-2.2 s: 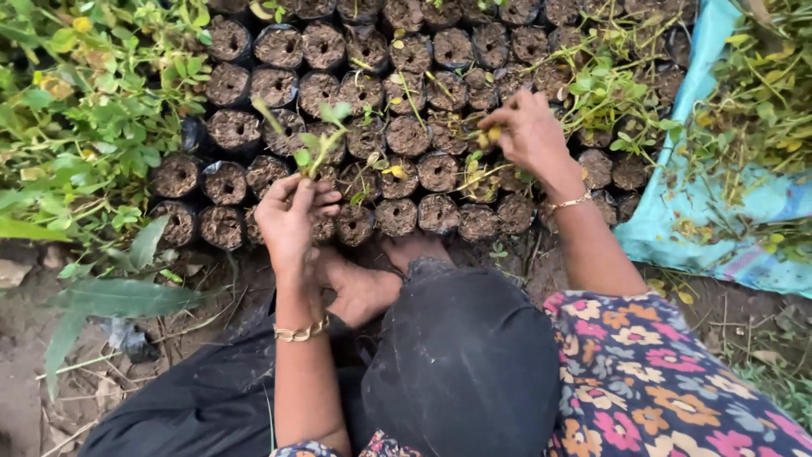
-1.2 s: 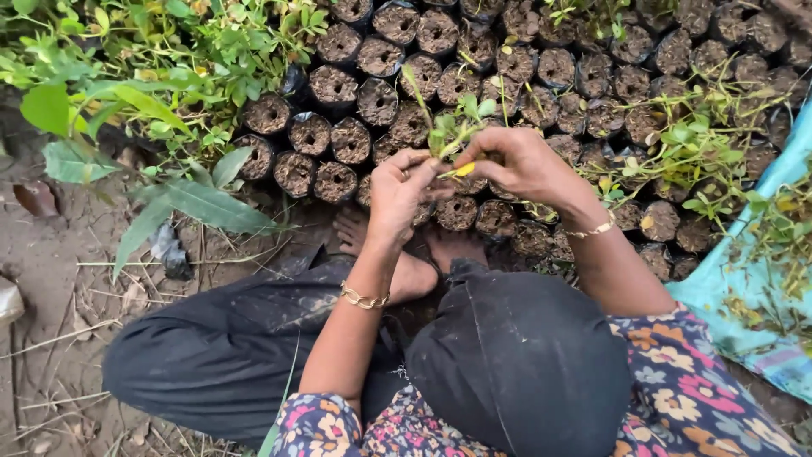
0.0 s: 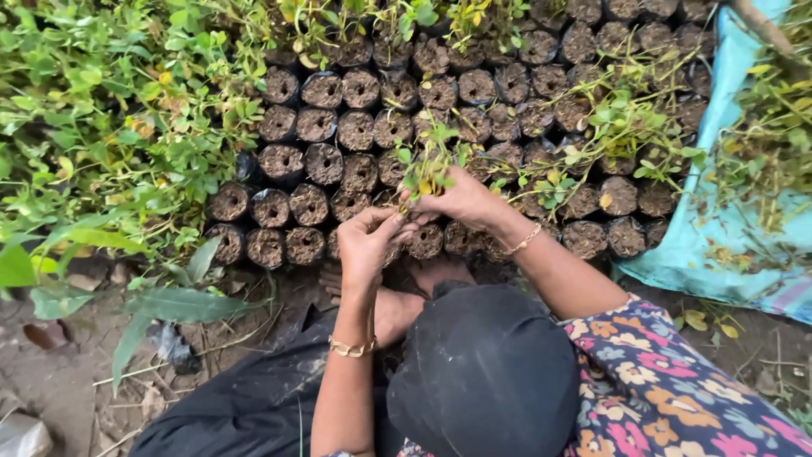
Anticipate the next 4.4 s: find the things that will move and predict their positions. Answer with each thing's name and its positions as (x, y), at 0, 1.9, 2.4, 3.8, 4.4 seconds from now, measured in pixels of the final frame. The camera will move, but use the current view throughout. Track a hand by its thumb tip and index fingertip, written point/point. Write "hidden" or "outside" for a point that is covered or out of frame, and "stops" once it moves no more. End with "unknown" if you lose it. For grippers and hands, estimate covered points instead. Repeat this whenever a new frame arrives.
left hand: (398, 217)/(396, 213) (390, 207)/(388, 193) (388, 209)/(391, 195) (299, 215)/(298, 208) (306, 212)/(306, 209)
right hand: (414, 204)/(411, 197) (558, 57)/(558, 46) (479, 137)/(475, 138) (396, 249)/(372, 260) (445, 145)/(449, 144)

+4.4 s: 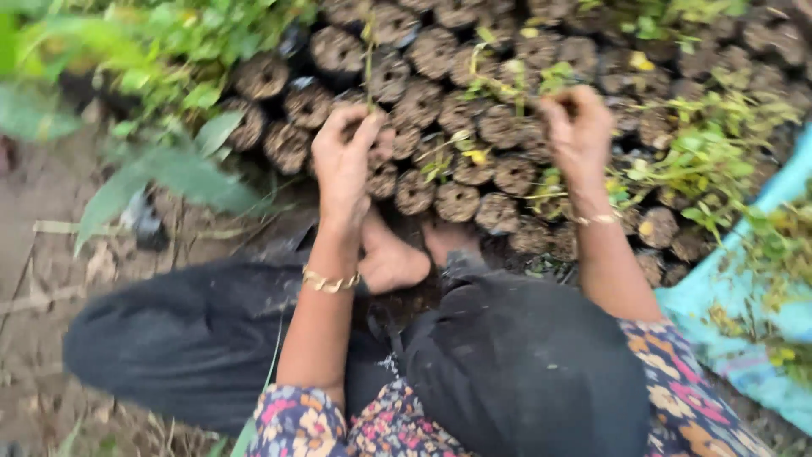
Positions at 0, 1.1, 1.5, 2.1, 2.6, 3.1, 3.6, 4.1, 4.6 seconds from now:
bunch of thin stem cuttings: (369, 70) (421, 81) (456, 97) (515, 126) (526, 122) outside outside hidden hidden
left hand: (375, 119)/(373, 116) (420, 137)/(422, 134) (453, 157)/(459, 148) (476, 179)/(483, 170) (473, 177)/(471, 166) (459, 159)/(460, 128) (452, 152)/(449, 119) (444, 154)/(443, 124) (471, 171)/(461, 114)
right hand: (546, 105)/(550, 106) (632, 159)/(634, 154) (593, 173)/(594, 164) (574, 121)/(579, 78) (512, 145)/(521, 159) outside outside (554, 17)/(580, 13) (625, 31)/outside

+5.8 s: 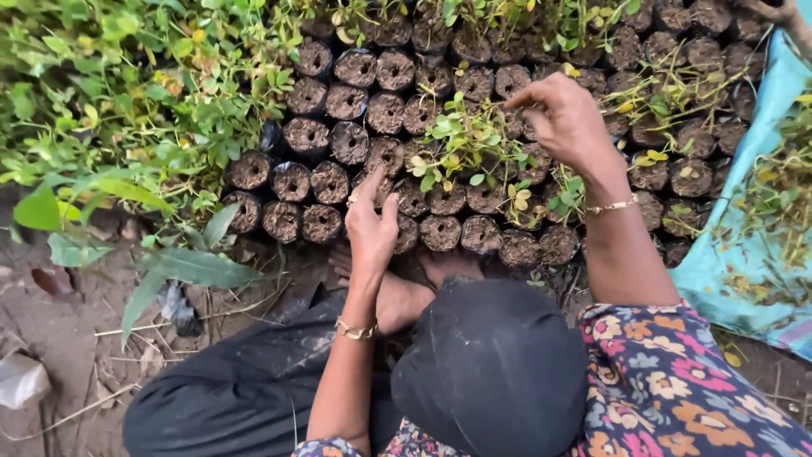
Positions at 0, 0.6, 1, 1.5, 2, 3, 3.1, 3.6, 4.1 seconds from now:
bunch of green and yellow cuttings: hidden (481, 60) (484, 41) (415, 73) (424, 193) (323, 134) (328, 137) (343, 133) (369, 162)
left hand: (391, 201)/(379, 170) (386, 198)/(385, 181) (384, 201)/(387, 181) (377, 198)/(373, 172) (388, 212)/(397, 205) (337, 197)/(337, 186) (348, 197)/(348, 183) (367, 194)/(366, 180) (384, 194)/(381, 182)
right hand: (528, 110)/(513, 109) (484, 94)/(485, 101) (469, 97)/(474, 118) (436, 129)/(429, 133) (437, 200)/(430, 200) (509, 89)/(510, 84) (527, 72)/(531, 72) (475, 125)/(491, 127) (387, 182)/(392, 172)

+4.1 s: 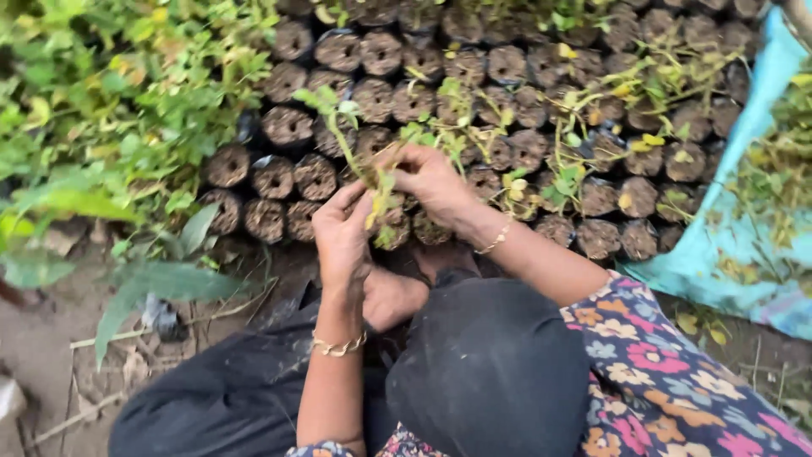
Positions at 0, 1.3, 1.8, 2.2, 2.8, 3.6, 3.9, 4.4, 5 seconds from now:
bunch of green and yellow cuttings: (355, 159) (360, 164) (362, 167) (361, 153) (389, 144) (357, 142) (289, 4) outside (304, 128)
left hand: (372, 192)/(369, 179) (365, 191)/(360, 174) (368, 197)/(374, 187) (350, 194)/(346, 178) (377, 196)/(365, 173) (335, 200)/(327, 175) (308, 200)/(251, 168) (287, 194)/(266, 166) (285, 202)/(266, 182)
right hand: (375, 180)/(381, 169) (468, 147)/(462, 135) (395, 157)/(387, 156) (411, 166)/(410, 129) (358, 231)/(366, 214) (344, 185)/(345, 165) (281, 34)/(282, 28) (262, 21)/(258, 14) (288, 180)/(286, 154)

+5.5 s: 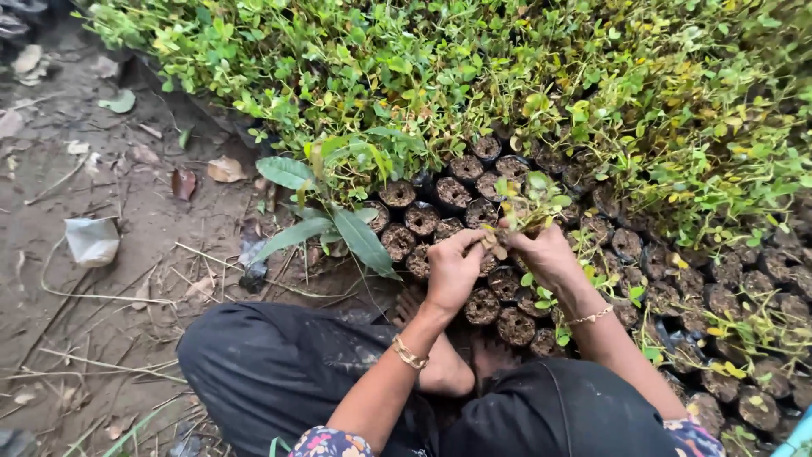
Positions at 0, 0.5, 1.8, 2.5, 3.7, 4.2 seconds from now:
bunch of green and yellow cuttings: (527, 206) (516, 229) (516, 235) hidden hidden hidden
left hand: (484, 245)/(490, 234) (478, 253)/(478, 245) (484, 236)/(476, 221) (475, 231)/(462, 206) (540, 274)/(543, 270) (543, 285)/(548, 283)
right hand: (500, 238)/(502, 229) (537, 262)/(533, 254) (501, 232)/(498, 228) (521, 137)/(517, 139) (703, 287)/(699, 268) (659, 285)/(661, 269)

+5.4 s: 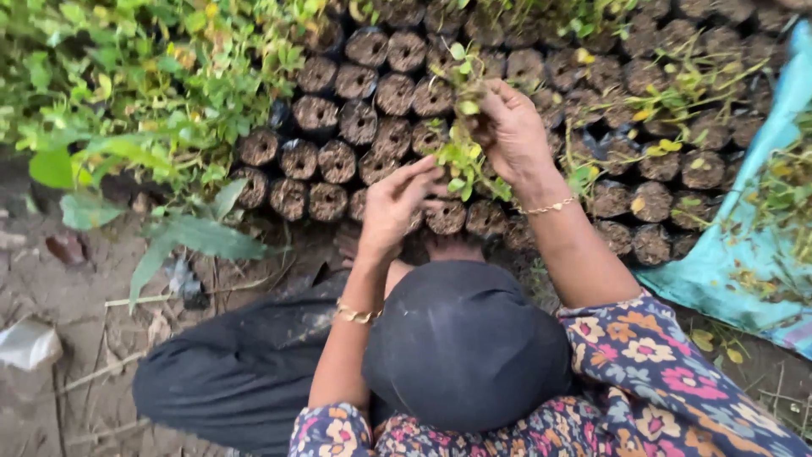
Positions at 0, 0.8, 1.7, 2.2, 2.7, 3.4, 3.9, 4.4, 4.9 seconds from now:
tangled clump of leafy cuttings: (467, 165) (467, 165) (467, 165) (467, 165) (520, 100) (564, 113) (661, 160) stops
slender cuttings with yellow leaves: (464, 83) (412, 132) (409, 146) (382, 132) (392, 127) (378, 126) (377, 134) (396, 136) (401, 126)
sprig with a yellow leaf: hidden hidden hidden hidden hidden hidden hidden (677, 83) (607, 102)
left hand: (426, 181)/(433, 162) (415, 176)/(411, 175) (412, 187)/(419, 180) (387, 176)/(392, 172) (398, 174)/(402, 173) (369, 180)/(374, 173) (385, 178)/(390, 173) (399, 179)/(404, 175) (409, 179)/(417, 173)
right hand: (478, 90)/(475, 94) (543, 101)/(553, 93) (427, 157)/(427, 154) (557, 145)/(538, 155) (541, 152)/(547, 159) (466, 123)/(475, 129) (586, 134)/(587, 121) (661, 105)/(662, 99) (607, 117)/(610, 109)

